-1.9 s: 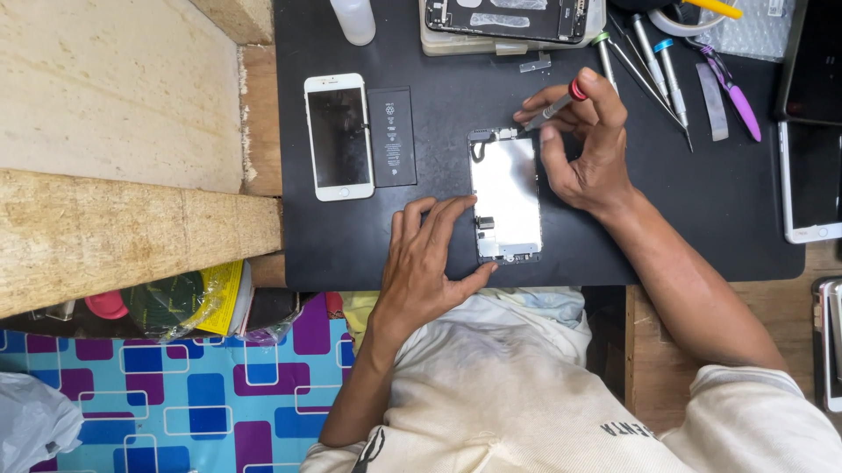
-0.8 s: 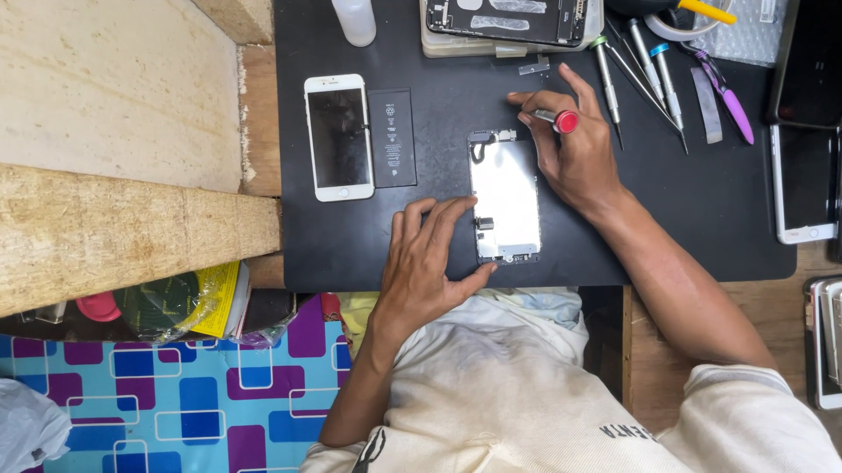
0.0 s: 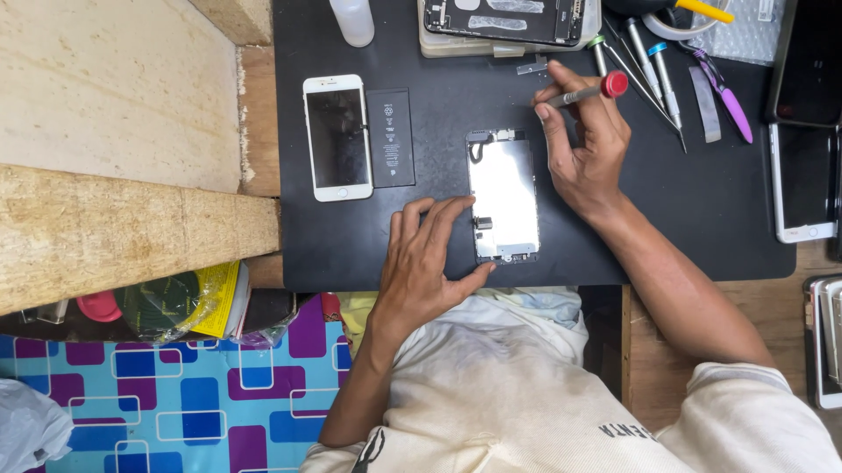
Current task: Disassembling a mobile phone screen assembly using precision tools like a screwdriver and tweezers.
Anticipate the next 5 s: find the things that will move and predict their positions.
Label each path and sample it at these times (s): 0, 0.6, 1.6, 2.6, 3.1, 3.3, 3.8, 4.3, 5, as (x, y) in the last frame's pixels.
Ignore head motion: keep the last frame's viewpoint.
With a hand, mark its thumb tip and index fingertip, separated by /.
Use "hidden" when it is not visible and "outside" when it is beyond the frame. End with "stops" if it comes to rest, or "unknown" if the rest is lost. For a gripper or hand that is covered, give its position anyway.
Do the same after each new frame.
red-capped precision screwdriver: (576, 95) (545, 108) (543, 107) (543, 108) (566, 99) (590, 70) (545, 109) (564, 97) (546, 111)
right hand: (539, 101)/(551, 63) (524, 125)/(573, 80) (529, 125)/(573, 77) (533, 127)/(573, 78) (537, 118)/(619, 66) (552, 100)/(613, 37) (525, 110)/(528, 105) (534, 106)/(548, 93) (518, 130)/(590, 79)

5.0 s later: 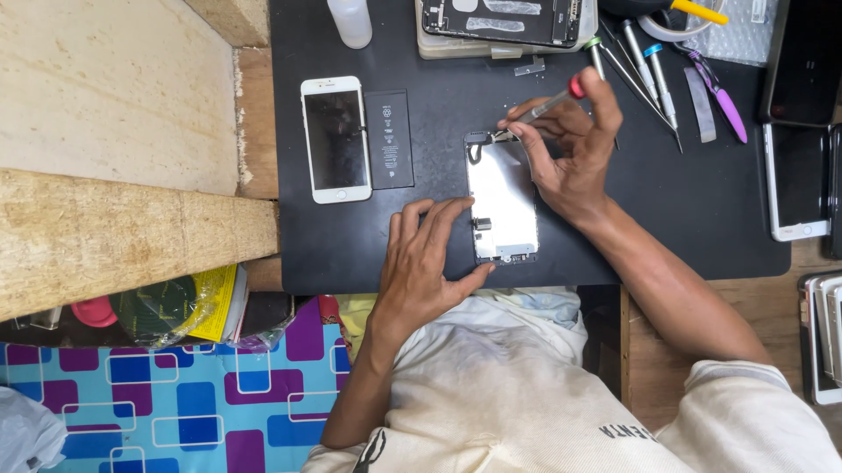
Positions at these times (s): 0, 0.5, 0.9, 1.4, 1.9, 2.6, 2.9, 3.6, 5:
red-capped precision screwdriver: (542, 109) (526, 115) (521, 114) (522, 113) (523, 115) (555, 91) (532, 112) (528, 116) (537, 112)
right hand: (515, 128)/(586, 77) (509, 131)/(553, 88) (516, 130)/(548, 81) (507, 134)/(548, 82) (526, 128)/(555, 87) (528, 117)/(618, 51) (512, 130)/(563, 85) (507, 131)/(558, 94) (517, 128)/(575, 78)

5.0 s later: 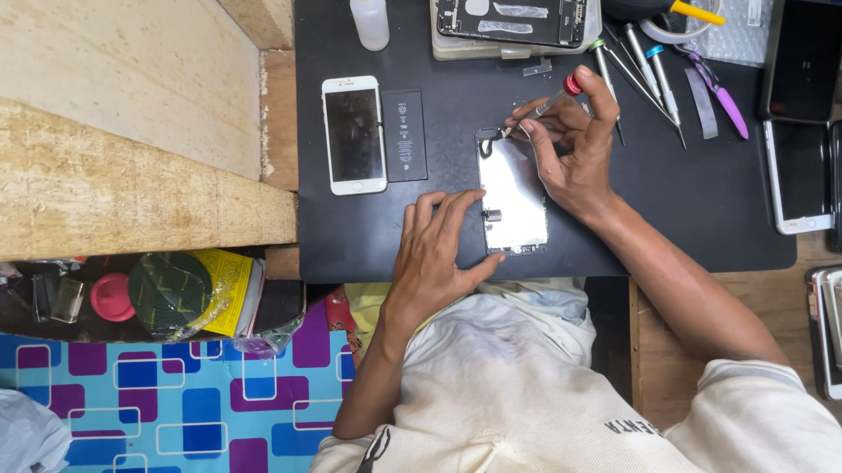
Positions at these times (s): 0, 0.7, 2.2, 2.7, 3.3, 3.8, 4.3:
red-capped precision screwdriver: (545, 106) (550, 104) (541, 110) (555, 105) (550, 107) (550, 104) (564, 93)
right hand: (525, 124)/(581, 73) (527, 122)/(586, 74) (528, 127)/(574, 80) (534, 124)/(597, 76) (529, 125)/(589, 75) (528, 123)/(588, 70) (539, 113)/(612, 60)

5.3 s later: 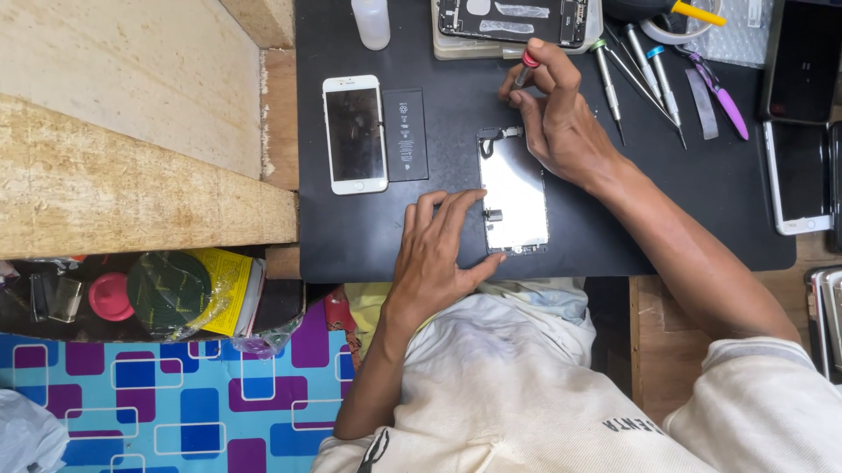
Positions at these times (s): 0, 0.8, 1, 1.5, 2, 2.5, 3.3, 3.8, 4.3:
red-capped precision screwdriver: (522, 76) (543, 85) (536, 95) (535, 96) (522, 106) (525, 101) (527, 101) (532, 97) (559, 80)
right hand: (521, 92)/(540, 44) (524, 101)/(578, 50) (517, 111)/(563, 61) (518, 109)/(563, 61) (525, 111)/(543, 73) (536, 107)/(555, 60) (529, 120)/(554, 67) (514, 118)/(559, 64) (531, 104)/(610, 44)

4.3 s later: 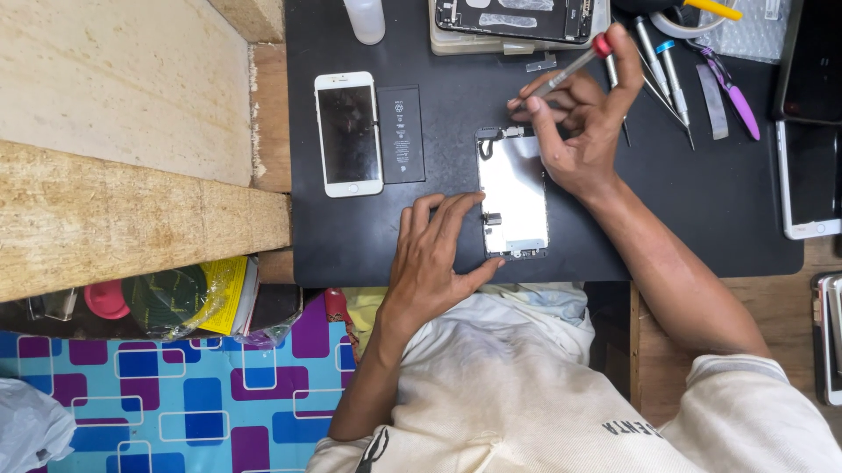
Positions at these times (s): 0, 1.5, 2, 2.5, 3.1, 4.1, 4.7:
red-capped precision screwdriver: (563, 75) (556, 78) (535, 96) (534, 98) (556, 81) (514, 68) (575, 68)
right hand: (533, 100)/(620, 39) (528, 104)/(609, 40) (516, 118)/(569, 65) (521, 119)/(569, 66) (527, 106)/(606, 45) (507, 84)/(532, 36) (548, 84)/(632, 23)

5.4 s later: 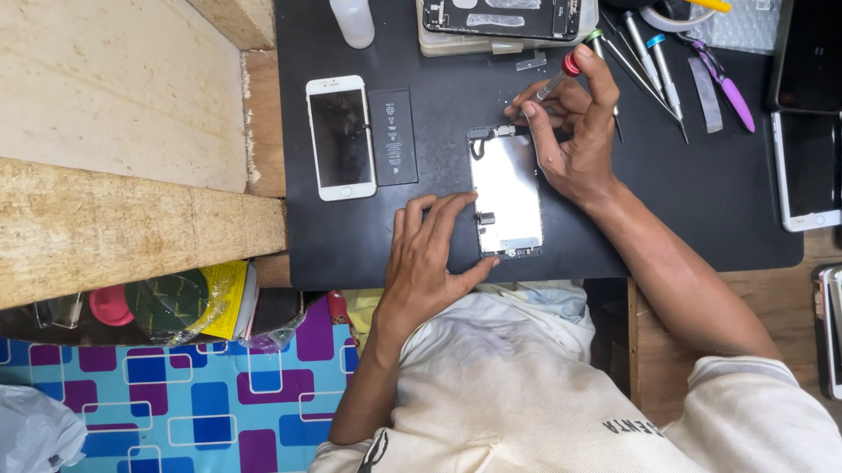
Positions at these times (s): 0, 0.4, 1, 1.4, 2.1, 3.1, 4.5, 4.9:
red-capped precision screwdriver: (547, 89) (540, 93) (542, 84) (542, 89) (546, 91) (574, 61) (535, 58) (535, 73)
right hand: (524, 106)/(583, 54) (510, 119)/(570, 55) (532, 104)/(572, 46) (543, 104)/(574, 51) (523, 113)/(579, 59) (544, 81)/(563, 60) (514, 82)/(524, 55) (511, 88)/(525, 67)

